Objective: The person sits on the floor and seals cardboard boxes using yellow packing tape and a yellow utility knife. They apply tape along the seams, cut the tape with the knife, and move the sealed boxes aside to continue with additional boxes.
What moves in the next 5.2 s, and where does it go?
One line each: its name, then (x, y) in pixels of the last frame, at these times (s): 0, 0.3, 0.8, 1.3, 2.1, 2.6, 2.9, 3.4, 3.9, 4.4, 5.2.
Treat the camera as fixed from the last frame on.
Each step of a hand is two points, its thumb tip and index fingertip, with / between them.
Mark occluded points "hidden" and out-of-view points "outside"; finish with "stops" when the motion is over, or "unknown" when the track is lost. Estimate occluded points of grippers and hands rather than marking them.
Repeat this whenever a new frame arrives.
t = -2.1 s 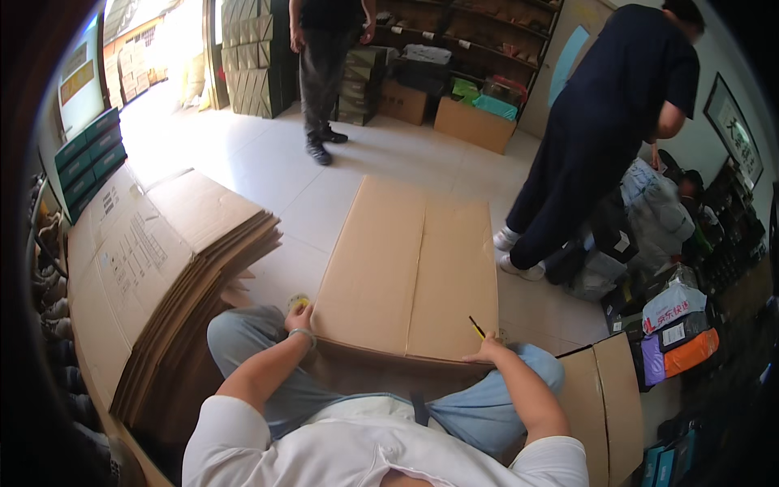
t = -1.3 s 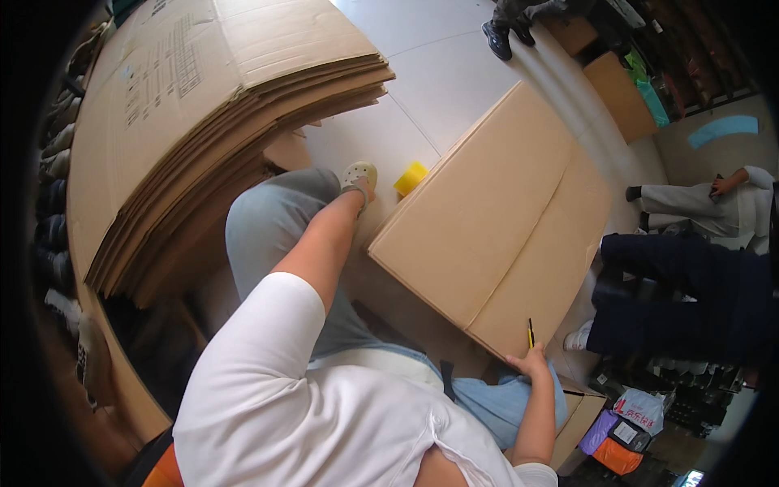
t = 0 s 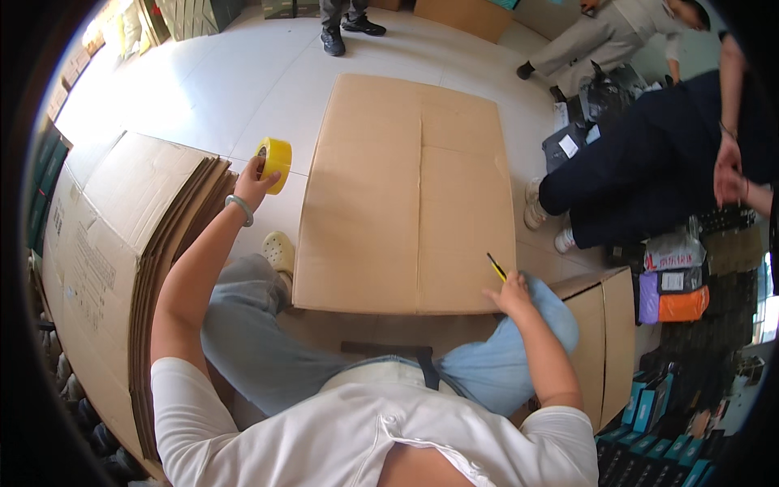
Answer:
yellow packing tape roll: (274, 166) (338, 218) (356, 247) (361, 238) stops
yellow utility knife: (498, 269) (480, 245) stops
left hand: (278, 172)/(269, 163) (341, 225)/(329, 205) (366, 254)/(362, 226) (472, 447)/(497, 426) outside outside outside outside (385, 379)/(395, 356) (346, 311)/(324, 270) (327, 295)/(288, 246)
right hand: (485, 290)/(510, 273) (476, 258)/(490, 250) outside outside (509, 357)/(513, 337) (484, 359)/(485, 337) (485, 354)/(487, 336) (466, 345)/(467, 329) (481, 304)/(470, 302) (488, 306)/(517, 264) (470, 305)/(506, 254)

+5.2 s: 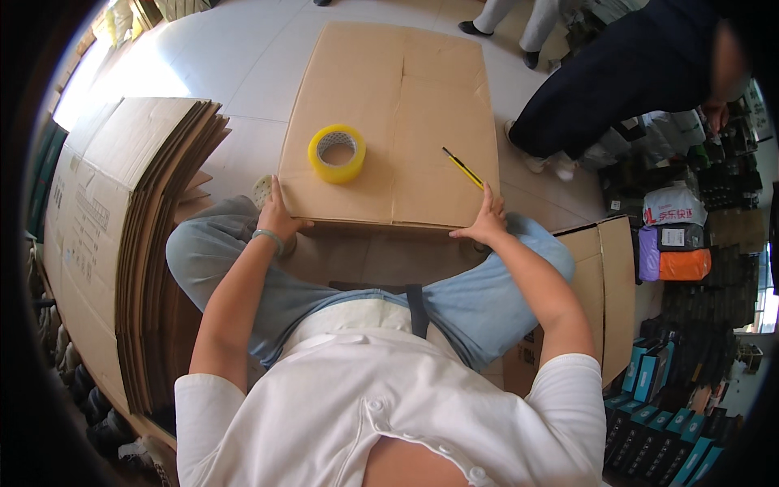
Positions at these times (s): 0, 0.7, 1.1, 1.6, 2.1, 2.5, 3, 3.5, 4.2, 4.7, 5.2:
yellow packing tape roll: (337, 153) (337, 153) (337, 153) (337, 153) (337, 153) (337, 153) (337, 153) (337, 142) (342, 157) (367, 216) (383, 233)
left hand: (307, 222)/(270, 174) (305, 209)/(275, 169) (307, 208)/(275, 169) (307, 209)/(275, 170) (308, 208)/(274, 171) (323, 214)/(323, 197) (352, 197)/(348, 189) (347, 171)/(338, 157) (365, 183)/(347, 176) (377, 249)/(374, 235) (395, 299)/(389, 260)
right hand: (455, 234)/(490, 181) (454, 220)/(485, 172) (404, 217)/(397, 192) (396, 213)/(396, 195) (397, 215)/(390, 200) (394, 218)/(391, 203) (390, 220)/(388, 204) (393, 219)/(389, 205) (406, 217)/(390, 203) (409, 202)/(407, 182) (409, 241)/(413, 204)

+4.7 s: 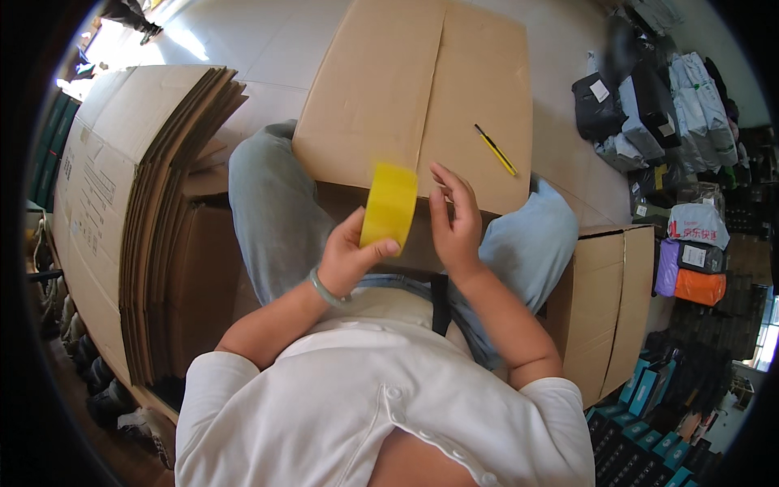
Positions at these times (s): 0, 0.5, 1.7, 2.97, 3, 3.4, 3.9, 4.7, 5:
yellow packing tape roll: (389, 208) (403, 231) (377, 281) (374, 285) (374, 285) (376, 282) (376, 281) (367, 290) (371, 300)
left hand: (397, 243)/(395, 225) (411, 298)/(409, 255) (340, 252)/(370, 268) (337, 261)/(365, 270) (336, 261)/(365, 270) (342, 264)/(370, 265) (347, 264)/(370, 269) (341, 223)/(338, 268) (349, 232)/(341, 274)
right hand: (436, 192)/(436, 169) (433, 240)/(442, 197) (435, 308)/(434, 279) (440, 295)/(437, 284) (440, 296)/(436, 284) (440, 291)/(438, 285) (431, 280)/(443, 273) (418, 290)/(402, 272) (416, 295)/(409, 279)

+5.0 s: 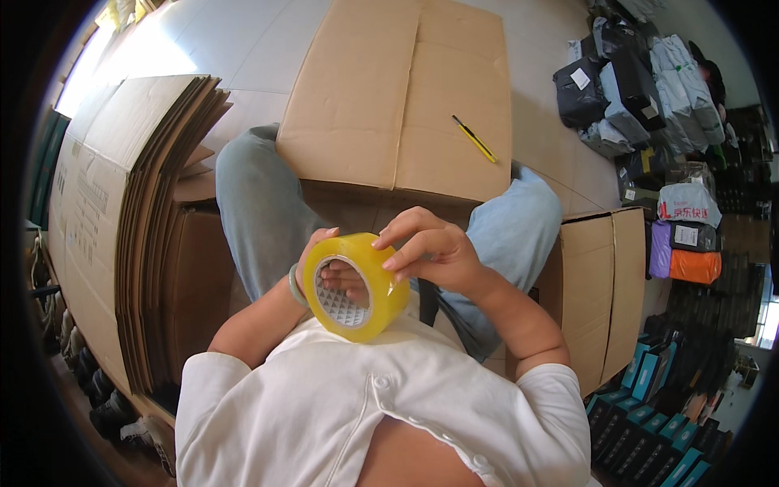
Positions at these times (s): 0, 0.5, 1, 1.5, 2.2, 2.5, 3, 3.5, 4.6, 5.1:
yellow packing tape roll: (354, 286) (354, 265) (393, 249) (404, 244) (392, 240) (392, 242) (392, 242) (392, 241) (387, 246) (384, 233)
left hand: (332, 222)/(325, 264) (338, 213)/(351, 236) (388, 290)/(386, 241) (416, 235)/(428, 244) (403, 221)/(415, 236) (402, 222)/(415, 238) (402, 221)/(414, 237) (402, 221)/(414, 237) (400, 224)/(410, 242) (394, 215)/(402, 230)
right hand: (397, 277)/(389, 261) (405, 238)/(413, 238) (405, 227)/(416, 211) (450, 157)/(443, 153) (404, 161)/(398, 148) (402, 162)/(398, 151) (394, 167)/(398, 154) (364, 163)/(377, 126) (407, 196)/(390, 168) (406, 193)/(382, 181)

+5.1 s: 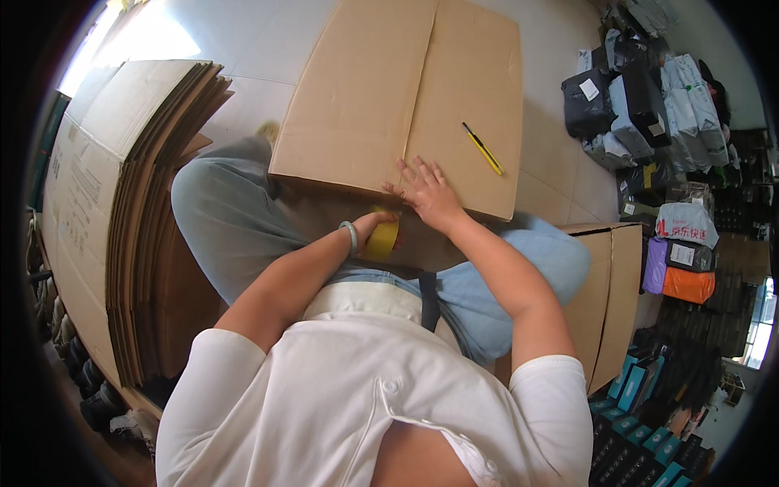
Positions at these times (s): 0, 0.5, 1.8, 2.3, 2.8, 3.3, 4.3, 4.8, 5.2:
yellow utility knife: (483, 149) (483, 149) (483, 149) (483, 149) (483, 149) (483, 149) (425, 215) (415, 209) (436, 215)
left hand: (394, 218)/(402, 233) (396, 220)/(406, 233) (401, 223)/(398, 232) (402, 219)/(388, 220) (407, 221)/(401, 212) (404, 213)/(402, 212) (401, 209)/(402, 212) (400, 209)/(401, 212) (396, 210)/(395, 209)
right hand: (408, 197)/(384, 184) (416, 206)/(386, 201) (417, 208)/(385, 198) (424, 215)/(404, 200) (415, 208)/(391, 198) (429, 212)/(414, 204) (437, 221)/(438, 218) (427, 215)/(429, 213) (446, 220)/(449, 217)

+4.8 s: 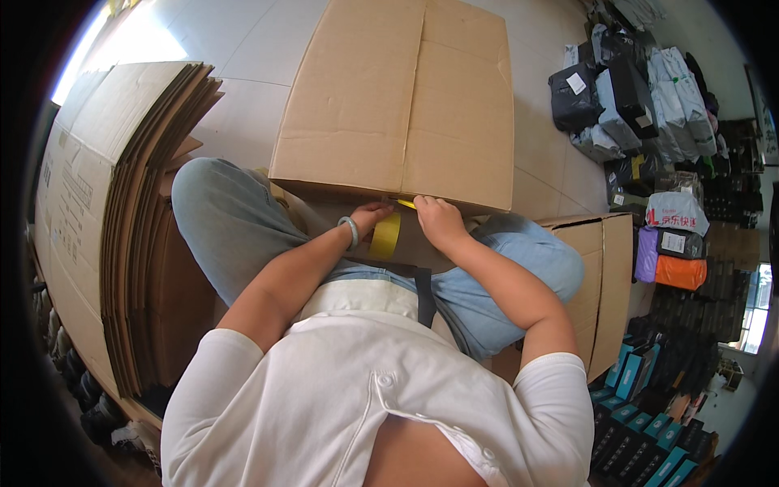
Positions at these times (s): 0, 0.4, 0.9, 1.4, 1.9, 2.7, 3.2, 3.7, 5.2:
large brown cardboard box: (402, 100) (402, 100) (402, 100) (402, 100) (417, 76) (401, 110) (390, 100) (388, 94) (425, 132)
yellow packing tape roll: (385, 234) (380, 233) (365, 248) (360, 243) (346, 228) (333, 186) (324, 215) (289, 208) (356, 258)
yellow utility knife: (408, 205) (429, 210) (381, 203) (407, 182) (467, 185) (546, 132) (405, 111) (360, 188) (476, 176)
left hand: (393, 206)/(394, 209) (389, 207)/(388, 206) (380, 243)/(377, 240) (379, 224)/(377, 222) (356, 218)/(353, 216) (318, 170)/(327, 168) (308, 202)/(318, 201) (273, 196)/(284, 193) (310, 231)/(322, 209)
right hand: (420, 210)/(422, 208) (440, 215)/(442, 211) (396, 213)/(391, 201) (399, 193)/(421, 176) (443, 166)/(487, 196) (532, 131)/(553, 122) (420, 125)/(417, 101) (367, 188)/(363, 153) (351, 293)/(360, 254)

